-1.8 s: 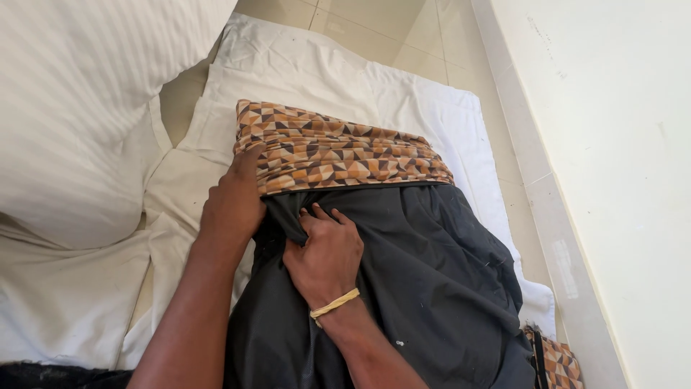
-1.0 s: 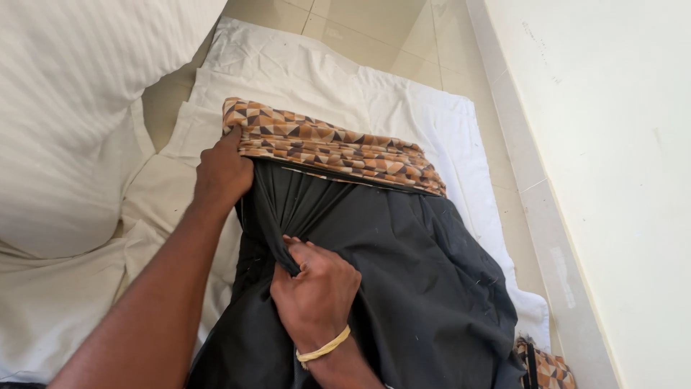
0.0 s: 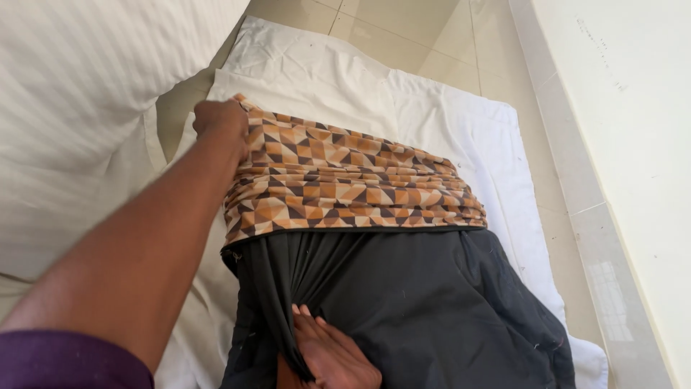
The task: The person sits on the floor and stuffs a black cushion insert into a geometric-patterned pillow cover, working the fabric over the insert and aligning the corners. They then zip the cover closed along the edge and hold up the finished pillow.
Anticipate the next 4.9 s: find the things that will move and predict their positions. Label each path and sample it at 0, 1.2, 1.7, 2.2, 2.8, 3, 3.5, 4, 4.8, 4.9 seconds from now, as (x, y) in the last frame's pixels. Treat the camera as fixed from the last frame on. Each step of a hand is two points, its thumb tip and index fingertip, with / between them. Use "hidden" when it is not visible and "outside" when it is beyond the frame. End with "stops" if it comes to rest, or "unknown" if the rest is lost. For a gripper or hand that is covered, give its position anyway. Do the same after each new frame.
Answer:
brown geometric-patterned pillow cover: (345, 182) (335, 190) (322, 189) (318, 180) (315, 189) (308, 179) (323, 166) (315, 166) (320, 152) (332, 153)
black cushion insert: (394, 308) (383, 320) (374, 321) (367, 332) (366, 318) (361, 312) (366, 303) (359, 303) (352, 289) (360, 291)
left hand: (239, 100)/(234, 117) (226, 115)/(213, 130) (236, 104)/(226, 110) (210, 127)/(232, 149) (229, 102)/(215, 110) (232, 99)/(222, 104) (218, 128)/(225, 147) (218, 117)/(223, 129) (233, 113)/(219, 111) (253, 132)/(220, 119)
right hand: (311, 351)/(301, 330) (295, 364)/(289, 342) (272, 357)/(275, 342) (261, 338)/(270, 325) (278, 369)/(276, 352) (267, 379)/(269, 359) (263, 331)/(265, 328) (278, 347)/(262, 341) (256, 358)/(250, 342) (247, 341)/(257, 316)

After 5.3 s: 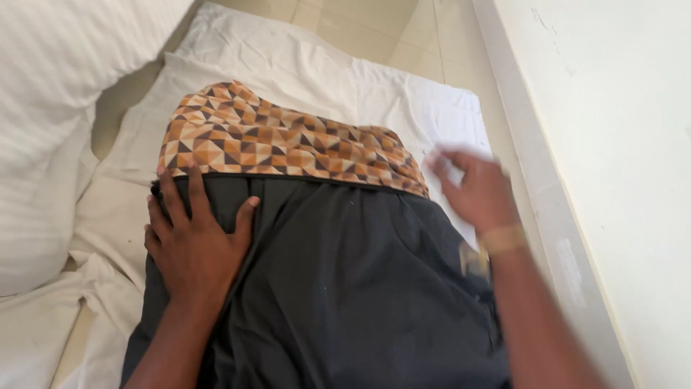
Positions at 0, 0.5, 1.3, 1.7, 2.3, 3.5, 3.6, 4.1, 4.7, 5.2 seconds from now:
brown geometric-patterned pillow cover: (292, 143) (286, 138) (291, 152) (294, 152) (298, 148) (277, 146) (277, 144) (278, 137) (290, 124) (279, 115)
black cushion insert: (318, 281) (308, 272) (309, 264) (304, 266) (305, 272) (295, 250) (290, 243) (304, 249) (309, 276) (309, 276)
left hand: (253, 200)/(189, 162) (436, 256)/(430, 226) (487, 284)/(472, 261) (492, 293)/(482, 270) (486, 289)/(476, 267) (478, 305)/(473, 282) (479, 308)/(476, 284) (486, 301)/(476, 270) (192, 130)/(174, 130) (161, 119)/(165, 134)
right hand: (425, 165)/(437, 154) (414, 155)/(407, 165) (411, 148)/(402, 165) (425, 128)/(424, 136) (421, 141)/(419, 157) (426, 139)/(424, 157) (427, 125)/(422, 143) (416, 108)/(414, 129) (394, 148)/(403, 159) (406, 121)/(413, 123)

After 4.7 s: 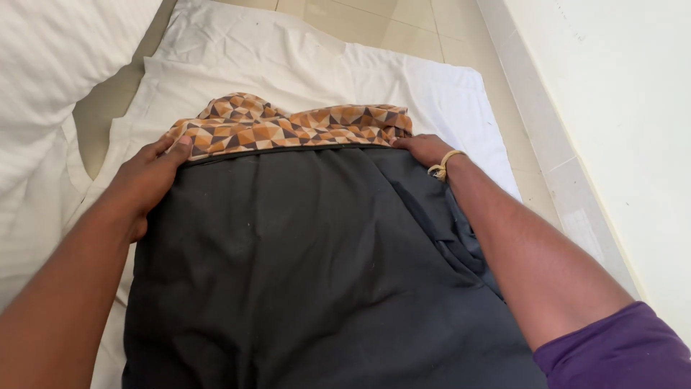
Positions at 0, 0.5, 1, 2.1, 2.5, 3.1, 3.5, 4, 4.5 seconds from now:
brown geometric-patterned pillow cover: (286, 128) (275, 120) (260, 111) (303, 107) (338, 69) (353, 136) (349, 141) (442, 60) (400, 186)
left hand: (188, 141)/(173, 143) (160, 133)/(165, 147) (158, 93)/(170, 120) (253, 33)/(226, 14) (214, 15)/outside (245, 127)/(208, 86) (161, 150)/(194, 127) outside (472, 191)/(447, 168)
right hand: (392, 141)/(403, 152) (402, 113)/(410, 115) (408, 113)/(418, 125) (411, 104)/(418, 115) (513, 13)/(503, 32) (504, 137)/(506, 128) (518, 168)/(513, 154) outside (560, 210)/(560, 185)

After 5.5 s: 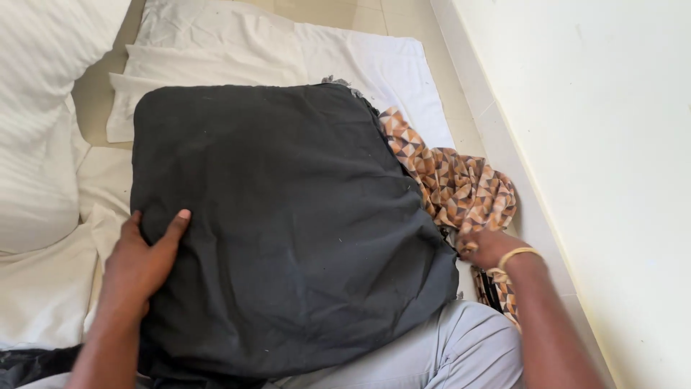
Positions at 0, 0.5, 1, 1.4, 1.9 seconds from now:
black cushion insert: (283, 229) (281, 229) (283, 228) (287, 243) (281, 236)
left hand: (187, 215)/(130, 214) (187, 211)/(129, 215) (194, 216)/(123, 212) (203, 223)/(157, 213) (195, 223)/(147, 210)
right hand: (460, 246)/(460, 228) (372, 210)/(411, 189) (362, 211)/(411, 182) (371, 209)/(392, 196) (356, 217)/(386, 198)

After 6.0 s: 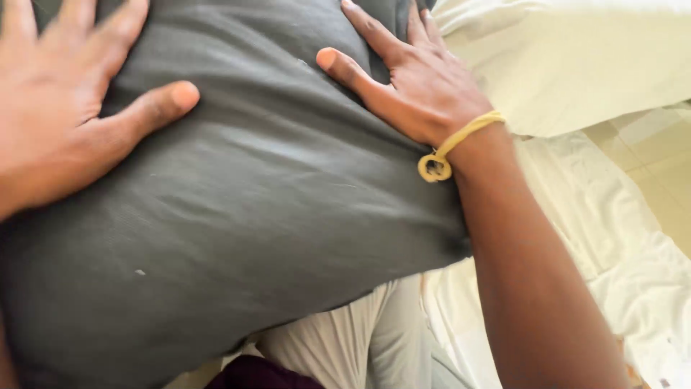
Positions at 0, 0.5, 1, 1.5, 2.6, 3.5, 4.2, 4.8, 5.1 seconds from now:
brown geometric-patterned pillow cover: hidden (577, 370) (577, 370) (577, 370) (577, 370) outside (681, 387) outside outside
black cushion insert: (227, 178) (227, 222) (240, 223) (177, 171) (457, 202) hidden hidden hidden hidden
right hand: (327, 66)/outside (235, 111)/(245, 11) (329, 153)/(326, 83) (340, 173)/(335, 103) (601, 280)/(629, 244) outside/(659, 372) outside outside outside

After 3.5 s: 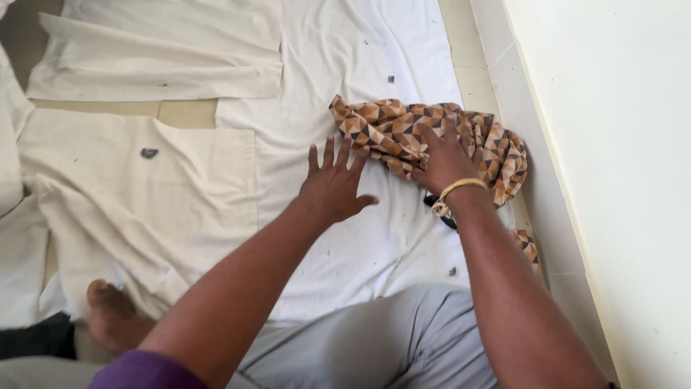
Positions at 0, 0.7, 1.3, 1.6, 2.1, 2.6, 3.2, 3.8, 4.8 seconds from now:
brown geometric-patterned pillow cover: (432, 140) (434, 128) (411, 62) (374, 6) (308, 10) (227, 106) (247, 129) (242, 113) (252, 155)
left hand: (379, 201)/(364, 148) (367, 178)/(362, 128) (407, 104)/(353, 66) (395, 51)/(401, 28) (306, 51)/(279, 9) (199, 78)/(139, 30) (91, 35)/(74, 54) (81, 63)/(64, 67) (142, 140)/(151, 115)
right hand: (405, 185)/(416, 130) (445, 156)/(443, 147) (451, 70)/(450, 30) (373, 88)/(434, 1) (417, 80)/(421, 52) (328, 114)/(330, 91) (424, 149)/(433, 134) (452, 99)/(451, 88) (427, 136)/(400, 128)

